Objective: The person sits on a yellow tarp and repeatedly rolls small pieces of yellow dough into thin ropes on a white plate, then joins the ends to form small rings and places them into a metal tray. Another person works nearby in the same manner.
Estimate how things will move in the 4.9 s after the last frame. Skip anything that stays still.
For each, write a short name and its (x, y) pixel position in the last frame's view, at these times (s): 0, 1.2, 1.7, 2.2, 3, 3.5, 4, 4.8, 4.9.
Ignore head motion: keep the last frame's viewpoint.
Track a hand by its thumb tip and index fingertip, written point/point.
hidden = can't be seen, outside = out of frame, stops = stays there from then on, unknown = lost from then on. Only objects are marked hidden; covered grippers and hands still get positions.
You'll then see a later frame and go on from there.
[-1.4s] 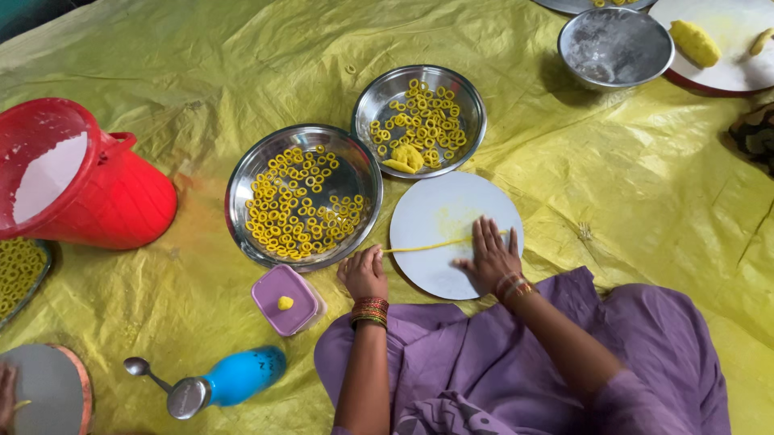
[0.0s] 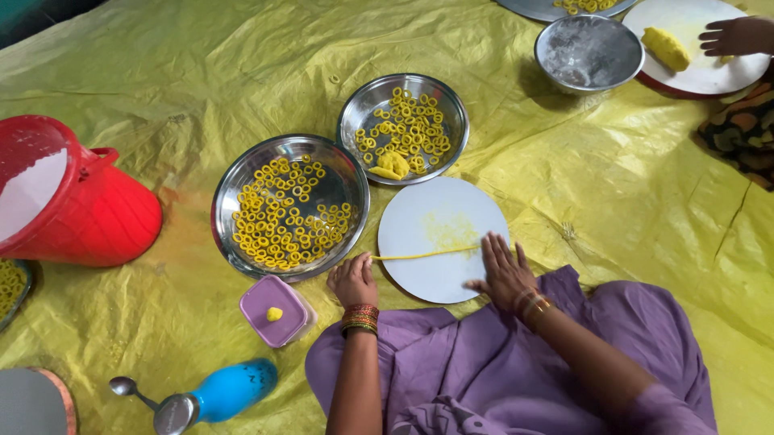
yellow dough rope: (429, 254) (431, 248) (469, 252) (469, 260) (476, 261) (473, 263) (474, 260) stops
left hand: (368, 260)/(369, 253) (364, 262)/(363, 254) (449, 274)/(448, 260) (446, 293)/(440, 273) (435, 281)/(428, 266) (436, 280)/(425, 261) (443, 287)/(433, 260) (437, 289)/(423, 262) (428, 288)/(411, 266)
right hand: (464, 284)/(487, 236) (489, 238)/(504, 203) (470, 297)/(465, 259) (466, 269)/(461, 260) (458, 288)/(453, 286) (456, 289)/(451, 282) (459, 283)/(451, 284) (464, 276)/(455, 277) (465, 272)/(455, 272)

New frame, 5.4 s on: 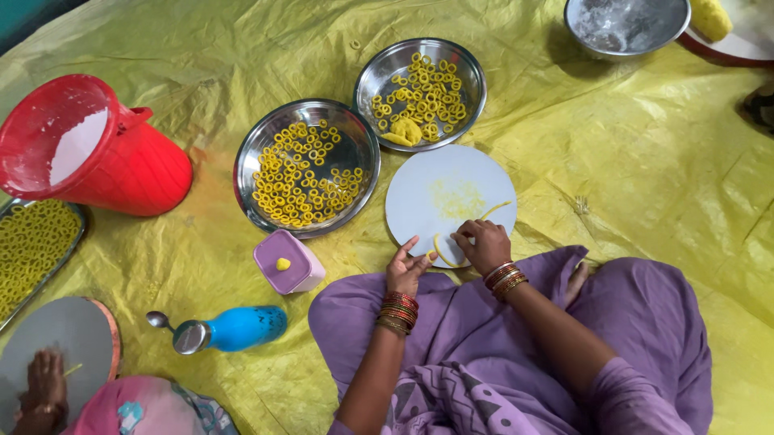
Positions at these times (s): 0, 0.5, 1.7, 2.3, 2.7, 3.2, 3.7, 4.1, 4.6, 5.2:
small yellow dough ring: (433, 255) (435, 258) (440, 209) hidden hidden hidden hidden hidden hidden hidden
left hand: (428, 259)/(417, 238) (428, 260)/(420, 236) (419, 255)/(414, 242) (431, 251)/(434, 248) (423, 254)/(425, 252) (426, 256)/(422, 245) (436, 261)/(434, 244) (434, 260)/(428, 238) (428, 251)/(417, 235) (430, 255)/(417, 235)
right hand: (454, 235)/(461, 237) (444, 248)/(435, 253) (444, 204)/(438, 205) (455, 252)/(451, 235) (454, 272)/(446, 262) (448, 265)/(443, 258) (447, 260)/(444, 259) (455, 253)/(448, 249) (458, 254)/(457, 248) (458, 254)/(451, 243)

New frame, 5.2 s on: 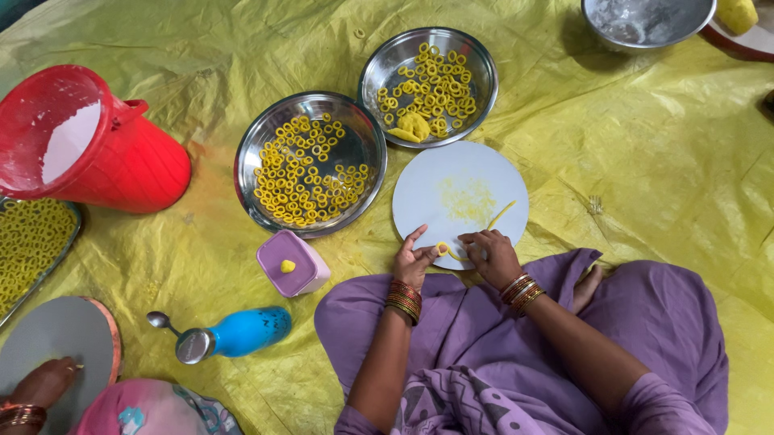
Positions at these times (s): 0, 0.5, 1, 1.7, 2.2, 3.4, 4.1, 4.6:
left hand: (439, 249)/(426, 227) (444, 250)/(429, 223) (440, 246)/(433, 227) (442, 249)/(435, 227) (448, 253)/(440, 230) (446, 255)/(435, 228) (441, 257)/(439, 236) (462, 260)/(461, 257)
right hand: (469, 249)/(462, 237) (457, 249)/(451, 245) (462, 249)/(456, 245) (464, 248)/(458, 245) (462, 252)/(456, 248) (466, 254)/(457, 248) (443, 135)/(443, 114) (482, 265)/(472, 247)

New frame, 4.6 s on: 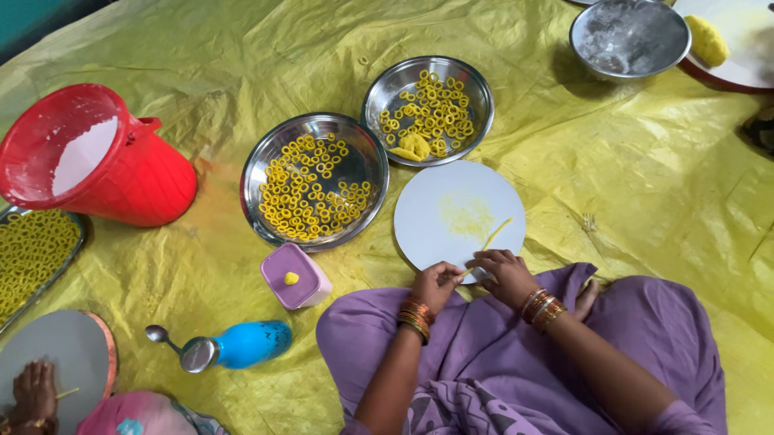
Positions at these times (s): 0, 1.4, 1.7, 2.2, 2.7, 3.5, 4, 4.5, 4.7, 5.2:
yellow dough rope: (487, 244) (482, 255) (484, 255) (488, 256) (476, 261) (475, 261) (475, 261) (461, 264) (459, 256) (455, 255)
left hand: (462, 278)/(461, 274) (454, 268)/(456, 255) (454, 267)/(462, 253) (438, 259)/(433, 245) (445, 261)/(434, 244) (444, 262)/(441, 245) (447, 263)/(451, 251) (453, 265)/(452, 261) (445, 265)/(446, 257) (443, 260)/(444, 252)
right hand: (481, 282)/(471, 265) (465, 273)/(460, 270) (467, 272)/(462, 270) (472, 259)/(474, 246) (476, 261)/(472, 248) (460, 269)/(452, 264) (465, 156)/(463, 147) (466, 280)/(464, 268) (472, 266)/(468, 258) (464, 269)/(458, 264)

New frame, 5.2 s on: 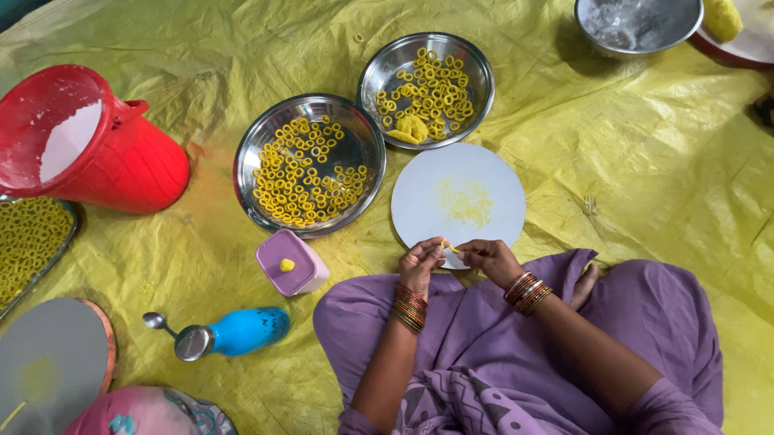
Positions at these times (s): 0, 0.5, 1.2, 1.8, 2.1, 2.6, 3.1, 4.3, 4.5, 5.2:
yellow dough rope: (452, 248) (455, 246) (463, 251) (464, 252) (469, 238) (467, 239) hidden (468, 245) (469, 253) (461, 248)
left hand: (440, 248)/(441, 240) (449, 249)/(448, 239) (456, 255)/(461, 242) (452, 259)/(456, 240) (444, 251)/(445, 235) (449, 250)/(444, 236) (444, 245)/(445, 230) (436, 242)/(434, 234) (451, 255)/(452, 239) (453, 252)/(451, 241)
right hand: (462, 257)/(456, 252) (467, 251)/(461, 251) (474, 255)/(467, 238) (474, 255)/(466, 243) (475, 239)/(469, 236) (473, 245)/(468, 233) (467, 244)/(455, 235) (485, 254)/(483, 241) (486, 259)/(484, 256) (481, 253)/(482, 241)

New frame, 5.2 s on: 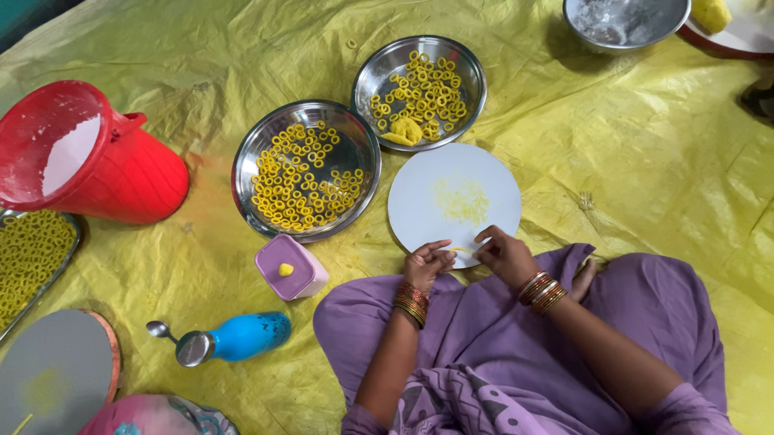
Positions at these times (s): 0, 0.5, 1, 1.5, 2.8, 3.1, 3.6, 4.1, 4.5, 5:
left hand: (451, 254)/(449, 244) (454, 255)/(453, 243) (462, 260)/(461, 243) (464, 262)/(463, 243) (452, 252)/(448, 233) (458, 259)/(450, 235) (457, 257)/(447, 235) (455, 254)/(450, 238) (449, 247)/(444, 238) (444, 241)/(440, 233)
right hand: (478, 254)/(479, 242) (472, 262)/(471, 242) (475, 257)/(474, 239) (473, 257)/(474, 238) (470, 250)/(464, 253) (471, 254)/(464, 253) (471, 259)/(465, 251) (470, 255)/(466, 256) (472, 251)/(470, 254) (425, 118)/(432, 95)

